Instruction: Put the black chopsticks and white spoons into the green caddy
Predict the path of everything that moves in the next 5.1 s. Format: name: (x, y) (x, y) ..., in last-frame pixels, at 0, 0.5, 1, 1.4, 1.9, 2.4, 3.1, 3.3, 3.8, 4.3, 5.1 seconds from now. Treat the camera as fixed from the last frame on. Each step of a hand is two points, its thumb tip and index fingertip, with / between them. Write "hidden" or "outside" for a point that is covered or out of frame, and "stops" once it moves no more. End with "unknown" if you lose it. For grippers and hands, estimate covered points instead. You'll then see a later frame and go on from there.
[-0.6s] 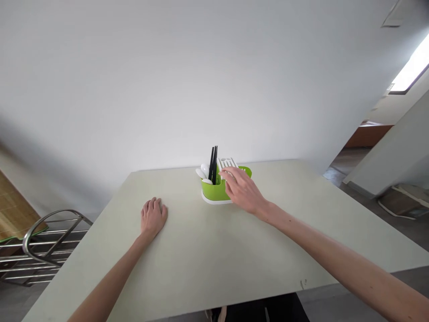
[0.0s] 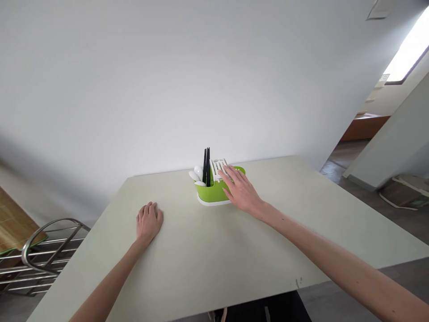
green utensil caddy: (220, 189) (223, 187) (236, 181) (247, 177) (257, 173) (267, 171) (276, 167) stops
left hand: (159, 210)/(157, 205) (158, 211)/(156, 205) (159, 211)/(157, 205) (158, 211)/(156, 205) (158, 211)/(155, 205) (155, 211)/(153, 206) (163, 217)/(160, 209) (167, 226)/(164, 215) (174, 241)/(169, 226) stops
right hand: (227, 186)/(219, 172) (232, 183)/(224, 170) (241, 174)/(240, 161) (253, 169)/(254, 158) (264, 167)/(265, 156) (277, 164)/(278, 153) (264, 228)/(262, 212) stops

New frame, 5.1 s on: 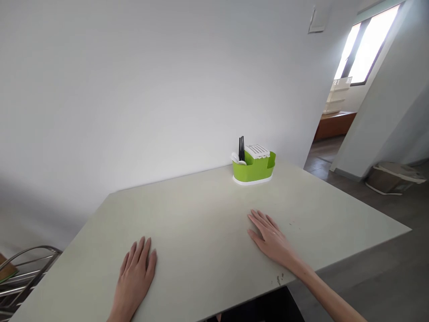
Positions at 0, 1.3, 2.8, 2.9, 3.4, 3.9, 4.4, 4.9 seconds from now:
green utensil caddy: (254, 167) (244, 173) (208, 193) stops
bunch of black chopsticks: (241, 150) (241, 150) (190, 174) (191, 173) (146, 158) (83, 284) (90, 291) (94, 289)
left hand: (153, 257)/(149, 240) (152, 257)/(149, 242) (196, 156)/(190, 160) (195, 155)/(192, 162) (120, 149)/(124, 150) (115, 220)/(104, 231) (124, 232)/(122, 237) (127, 234)/(120, 230)
right hand: (250, 230)/(246, 214) (257, 192)/(254, 175) (242, 218)/(242, 198) (242, 218)/(241, 198) (242, 220)/(239, 203) (244, 223)/(241, 207) stops

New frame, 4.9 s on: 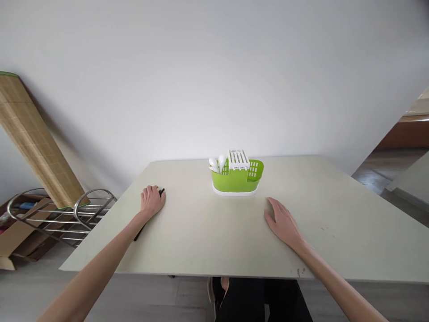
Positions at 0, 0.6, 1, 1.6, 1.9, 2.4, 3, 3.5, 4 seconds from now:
bunch of black chopsticks: (145, 222) (151, 208) (152, 207) (153, 215) (152, 215) (152, 210) (140, 231) stops
left hand: (164, 193)/(158, 189) (159, 220)/(153, 207) (161, 220)/(155, 207) (174, 226)/(163, 212) (176, 225)/(163, 211) (156, 220)/(154, 209) (170, 206)/(168, 192) (217, 153)/(213, 149) (221, 162)/(223, 153)

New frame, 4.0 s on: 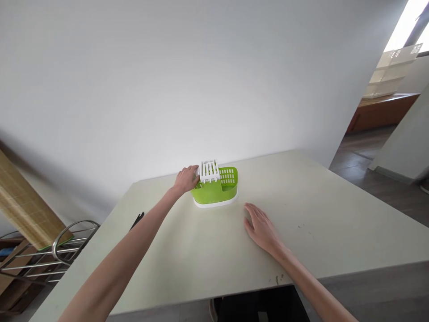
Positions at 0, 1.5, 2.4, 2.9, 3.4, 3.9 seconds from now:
bunch of white spoons: (198, 176) (181, 170) (134, 248) (141, 247) (139, 249) (143, 242)
left hand: (198, 177)/(199, 167) (171, 150)/(174, 157) (147, 221)/(142, 227) (159, 221)/(155, 224) (156, 215)/(154, 213) (148, 209)/(147, 209)
right hand: (247, 219)/(243, 205) (248, 220)/(243, 211) stops

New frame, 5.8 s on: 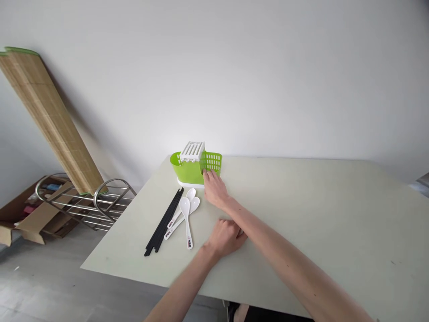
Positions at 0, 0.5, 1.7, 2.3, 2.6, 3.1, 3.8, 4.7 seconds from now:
green utensil caddy: (195, 167) (196, 164) (196, 164) (196, 164) (196, 164) (196, 164) (197, 164) (217, 163)
left hand: (241, 230)/(236, 238) (241, 218)/(241, 224) (286, 195)/(287, 200) (292, 197)/(293, 204) (291, 196)/(294, 204) (283, 189)/(285, 190) (255, 186)/(280, 187) (265, 186)/(284, 187)
right hand: (208, 187)/(203, 170) (262, 202)/(255, 188) (268, 208)/(267, 210) (269, 211)/(267, 213) (269, 210)/(266, 212) (270, 197)/(267, 201) (219, 175)/(215, 167) (234, 172)/(237, 170)

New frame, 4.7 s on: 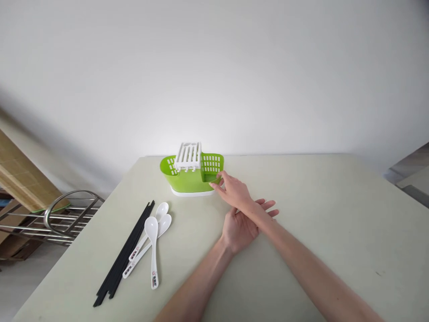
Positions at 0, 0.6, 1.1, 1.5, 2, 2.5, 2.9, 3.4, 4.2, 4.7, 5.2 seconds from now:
green utensil caddy: (192, 173) (260, 173) stops
bunch of black chopsticks: (126, 252) (126, 252) (126, 252) (126, 252) (126, 252) (126, 252) (126, 252) (126, 252) (194, 247) (246, 252) (241, 254)
bunch of white spoons: (150, 240) (150, 240) (150, 240) (154, 229) (169, 229) (253, 232) (291, 231) (293, 244) stops
left hand: (246, 202)/(267, 203) (280, 228)/(295, 231) (193, 253)/(192, 234) (166, 257)/(154, 233) (180, 260)/(176, 234) (261, 271)/(257, 243) (314, 278)/(303, 241) (218, 256)/(215, 227) (197, 261)/(197, 232) (249, 260)/(243, 230) (236, 253)/(233, 226)
right hand: (212, 184)/(216, 179) (285, 198)/(288, 181) (344, 249)/(336, 237) (346, 251)/(340, 239) (347, 250)/(340, 239) (349, 250)/(340, 239) (342, 255)/(329, 236) (331, 266)/(323, 236) (331, 263)/(329, 232) (332, 260)/(328, 232) (333, 259)/(328, 233)

